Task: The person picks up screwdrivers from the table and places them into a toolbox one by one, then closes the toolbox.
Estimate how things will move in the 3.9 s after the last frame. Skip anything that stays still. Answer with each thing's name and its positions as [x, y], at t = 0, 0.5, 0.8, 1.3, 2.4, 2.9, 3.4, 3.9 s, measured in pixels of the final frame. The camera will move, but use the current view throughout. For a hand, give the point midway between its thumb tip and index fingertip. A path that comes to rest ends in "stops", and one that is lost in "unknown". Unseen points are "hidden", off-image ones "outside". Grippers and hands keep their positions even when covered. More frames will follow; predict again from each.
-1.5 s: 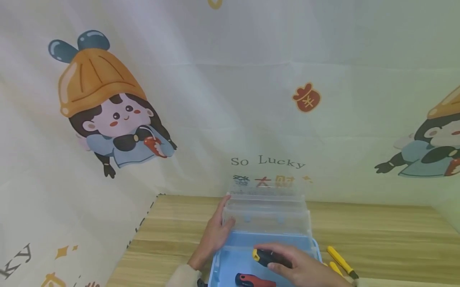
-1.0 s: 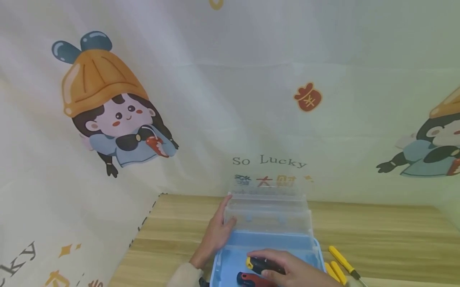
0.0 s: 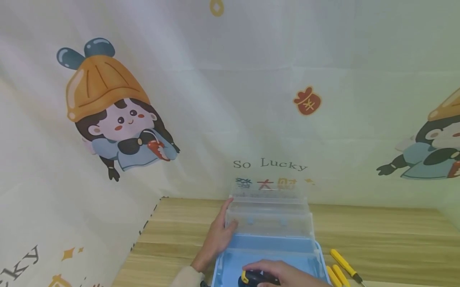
black screwdriver with yellow end cap: [262, 279] [259, 282] [259, 282] [261, 282] [261, 282] [259, 283] outside hidden

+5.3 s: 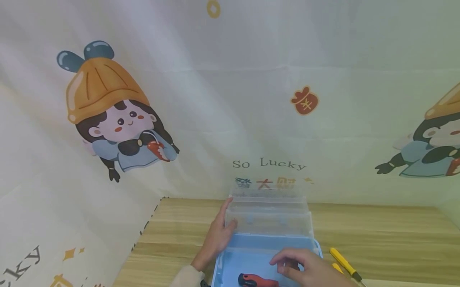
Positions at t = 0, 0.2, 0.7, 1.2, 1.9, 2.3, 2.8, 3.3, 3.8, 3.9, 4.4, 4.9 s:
right hand: [266, 256] [276, 250] [294, 240] [307, 233] [319, 234] [323, 235] [323, 236] [324, 241] stops

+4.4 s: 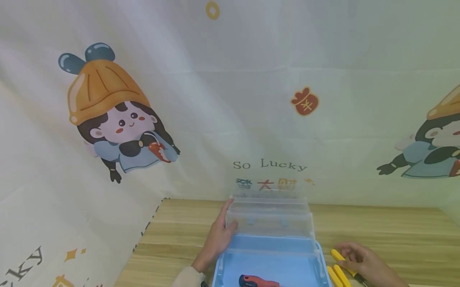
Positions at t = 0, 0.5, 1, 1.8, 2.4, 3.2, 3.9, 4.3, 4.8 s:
thin yellow screwdriver: [349, 269] [349, 268] [350, 267] [351, 264] [352, 260] [352, 259] [352, 258] [353, 257] [354, 253]
right hand: [324, 246] [325, 246] [325, 243] [326, 238] [329, 234] [329, 234] [329, 235] [329, 234] [330, 230]

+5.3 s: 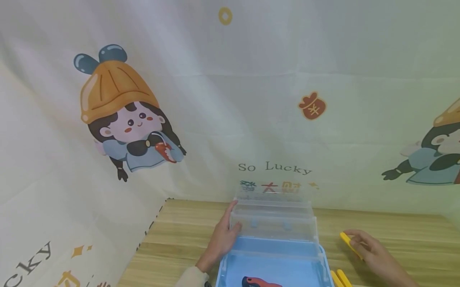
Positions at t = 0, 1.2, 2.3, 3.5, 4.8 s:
thin yellow screwdriver: [357, 253] [352, 241] [346, 228] [331, 217] [311, 204]
right hand: [332, 229] [328, 220] [323, 209] [310, 202] [290, 194]

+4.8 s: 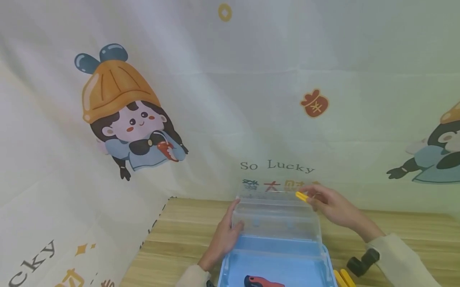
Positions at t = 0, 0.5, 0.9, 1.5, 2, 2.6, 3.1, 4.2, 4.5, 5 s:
thin yellow screwdriver: [313, 203] [306, 201] [302, 199] [295, 199] [291, 200] [286, 202] [282, 204] [280, 209] stops
right hand: [293, 193] [286, 192] [281, 192] [275, 192] [271, 194] [265, 195] [262, 198] [259, 203] stops

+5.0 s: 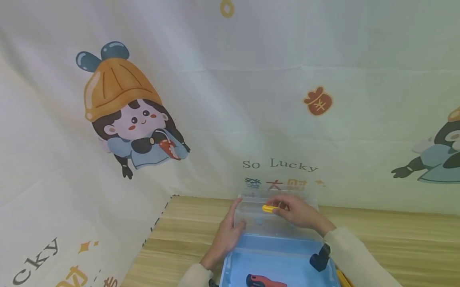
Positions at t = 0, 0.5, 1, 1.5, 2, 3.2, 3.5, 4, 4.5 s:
right hand: [261, 204] [260, 205] [262, 204] [262, 204] [263, 203] [285, 202] [293, 206] [308, 212] [316, 223]

